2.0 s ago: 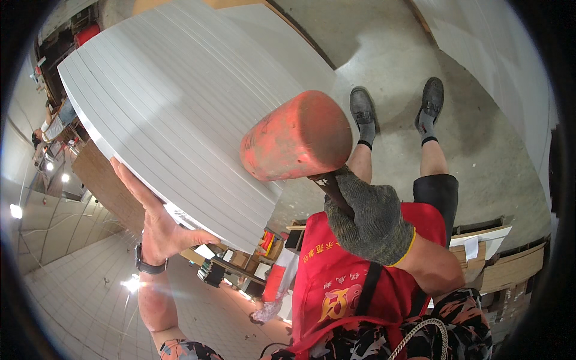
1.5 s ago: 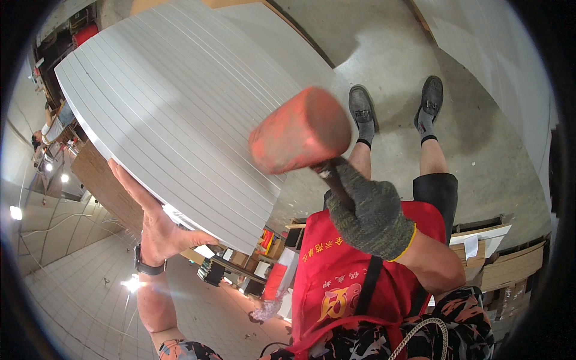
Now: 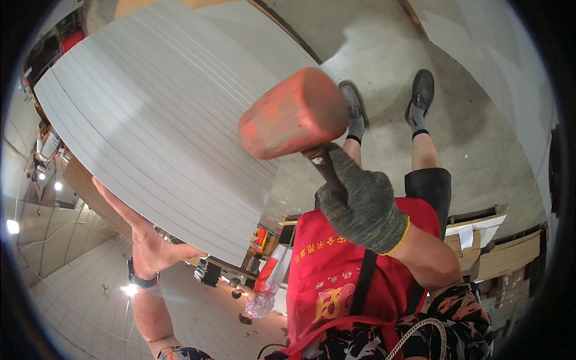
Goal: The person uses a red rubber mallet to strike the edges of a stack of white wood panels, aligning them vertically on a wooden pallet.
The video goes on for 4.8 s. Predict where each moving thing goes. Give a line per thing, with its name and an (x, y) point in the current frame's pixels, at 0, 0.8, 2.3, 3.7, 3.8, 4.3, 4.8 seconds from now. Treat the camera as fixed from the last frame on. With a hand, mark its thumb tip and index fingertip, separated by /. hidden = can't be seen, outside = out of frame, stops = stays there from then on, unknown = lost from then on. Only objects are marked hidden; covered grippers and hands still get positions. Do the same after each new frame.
red rubber mallet: (297, 121) (296, 101) (310, 81) (289, 120) (297, 122) (297, 147) (299, 160)
left hand: (208, 256)/(98, 186) (203, 254)/(114, 189) (178, 248)/(129, 204) (193, 258)/(119, 204) (196, 258)/(116, 204) (203, 255)/(111, 200) (204, 257)/(110, 204)
right hand: (330, 192)/(326, 147) (329, 162)/(328, 123) (336, 137)/(336, 106) (333, 180)/(332, 137) (336, 186)/(333, 144) (334, 203)/(332, 155) (330, 220)/(327, 177)

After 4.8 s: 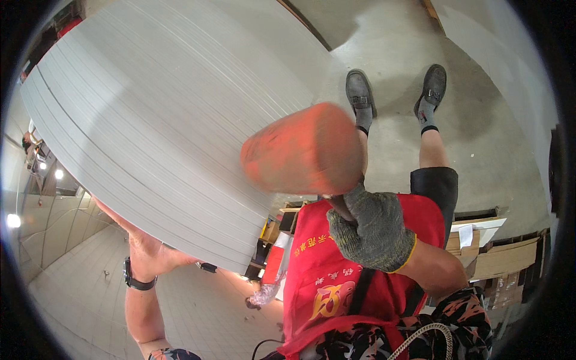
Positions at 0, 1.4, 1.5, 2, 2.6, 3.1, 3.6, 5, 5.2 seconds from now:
red rubber mallet: (304, 155) (281, 206) (282, 208) (271, 213) (414, 221) (331, 235) (245, 252) (237, 250) (231, 248)
left hand: (201, 256)/(102, 203) (211, 254)/(99, 186) (212, 255)/(95, 186) (213, 256)/(93, 185) (201, 254)/(86, 182) (190, 246)/(82, 167) (189, 246)/(80, 167) (184, 240)/(82, 160) (184, 240)/(84, 159)
right hand: (335, 221)/(335, 176) (328, 250)/(313, 221) (327, 250)/(313, 220) (326, 255)/(309, 227) (388, 227)/(370, 216) (314, 259)/(307, 244) (227, 256)/(225, 246) (231, 254)/(206, 248) (223, 255)/(203, 239)

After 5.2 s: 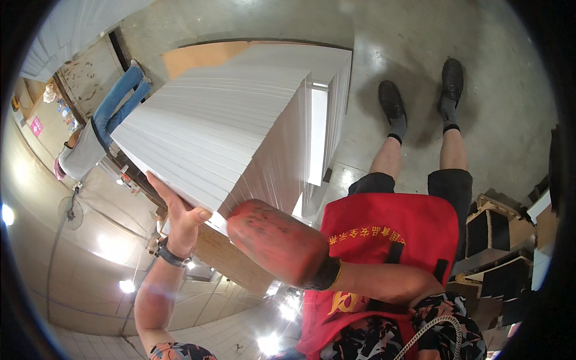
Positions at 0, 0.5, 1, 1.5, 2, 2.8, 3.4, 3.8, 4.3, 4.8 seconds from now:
red rubber mallet: (277, 244) (287, 222) (283, 218) (284, 211) (286, 209) (290, 230) (290, 229) (278, 236) (318, 212) (303, 223)
left hand: (207, 213)/(152, 170) (206, 214)/(152, 169) (206, 214)/(151, 168) (201, 215)/(152, 170) (205, 215)/(155, 168) (204, 213)/(152, 169) (201, 215)/(150, 170) (203, 214)/(153, 169) (203, 215)/(150, 169) (195, 215)/(153, 170)
right hand: (265, 250)/(242, 229) (283, 239)/(269, 230) (288, 238)/(276, 229) (287, 239)/(279, 231) (286, 241)/(279, 231) (282, 223)/(273, 212) (273, 220)/(255, 212) (272, 211)/(247, 204) (296, 229)/(277, 207) (280, 228)/(268, 202)

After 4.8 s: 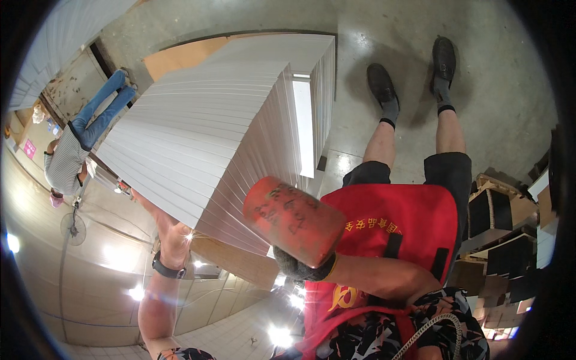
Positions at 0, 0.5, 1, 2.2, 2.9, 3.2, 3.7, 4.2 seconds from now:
red rubber mallet: (294, 222) (284, 215) (291, 206) (293, 191) (296, 188) (294, 181) (279, 172) (298, 162)
left hand: (184, 226)/(140, 182) (186, 222)/(142, 180) (183, 218)/(145, 180) (181, 222)/(148, 185) (179, 223)/(159, 187) (179, 221)/(142, 185) (171, 223)/(160, 186) (177, 223)/(145, 186)
right hand: (271, 230)/(257, 204) (281, 231)/(268, 220) (269, 239)/(267, 230) (276, 231)/(274, 219) (280, 232)/(278, 219) (281, 224)/(276, 214) (283, 217)/(278, 207) (278, 209)/(283, 202)

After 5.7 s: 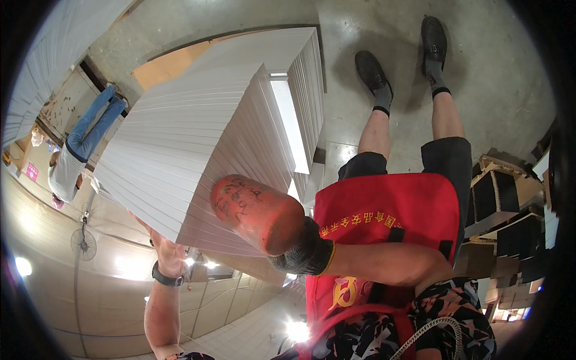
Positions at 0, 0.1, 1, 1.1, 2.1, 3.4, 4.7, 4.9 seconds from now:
red rubber mallet: (258, 215) (263, 223) (259, 245) (252, 241) (283, 193) (281, 183) (312, 115) (310, 112)
left hand: (171, 236)/(161, 201) (171, 238)/(162, 202) (173, 238)/(154, 197) (173, 238)/(151, 198) (172, 237)/(154, 201) (172, 237)/(142, 202) (169, 235)/(153, 206) (168, 233)/(154, 206)
right hand: (261, 240)/(249, 226) (259, 241)/(247, 227) (253, 263)/(234, 251) (263, 247)/(239, 242) (283, 222)/(274, 216) (270, 229)/(278, 227) (277, 160)/(288, 153) (277, 159)/(285, 152)

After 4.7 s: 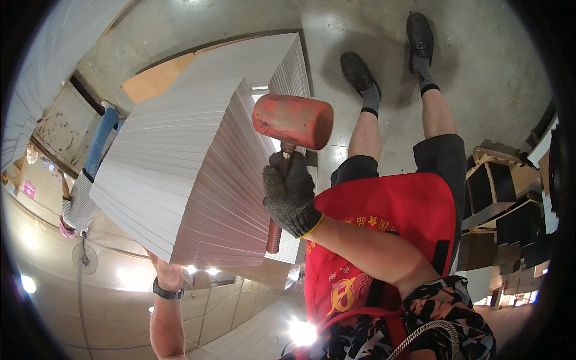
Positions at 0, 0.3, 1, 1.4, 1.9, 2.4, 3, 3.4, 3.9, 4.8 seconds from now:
red rubber mallet: (291, 131) (290, 128) (317, 13) outside outside outside outside stops
left hand: (166, 249)/(149, 222) (165, 247)/(150, 221) (180, 260)/(130, 221) (195, 259)/(147, 234) (197, 275)/(174, 260) unknown
right hand: (264, 171)/(275, 163) (265, 169)/(272, 162) (345, 60)/(347, 30) outside outside (279, 16)/(268, 7) (244, 103)/(211, 86) (239, 109)/(216, 92) (231, 110)/(213, 89) (229, 101)/(211, 86)

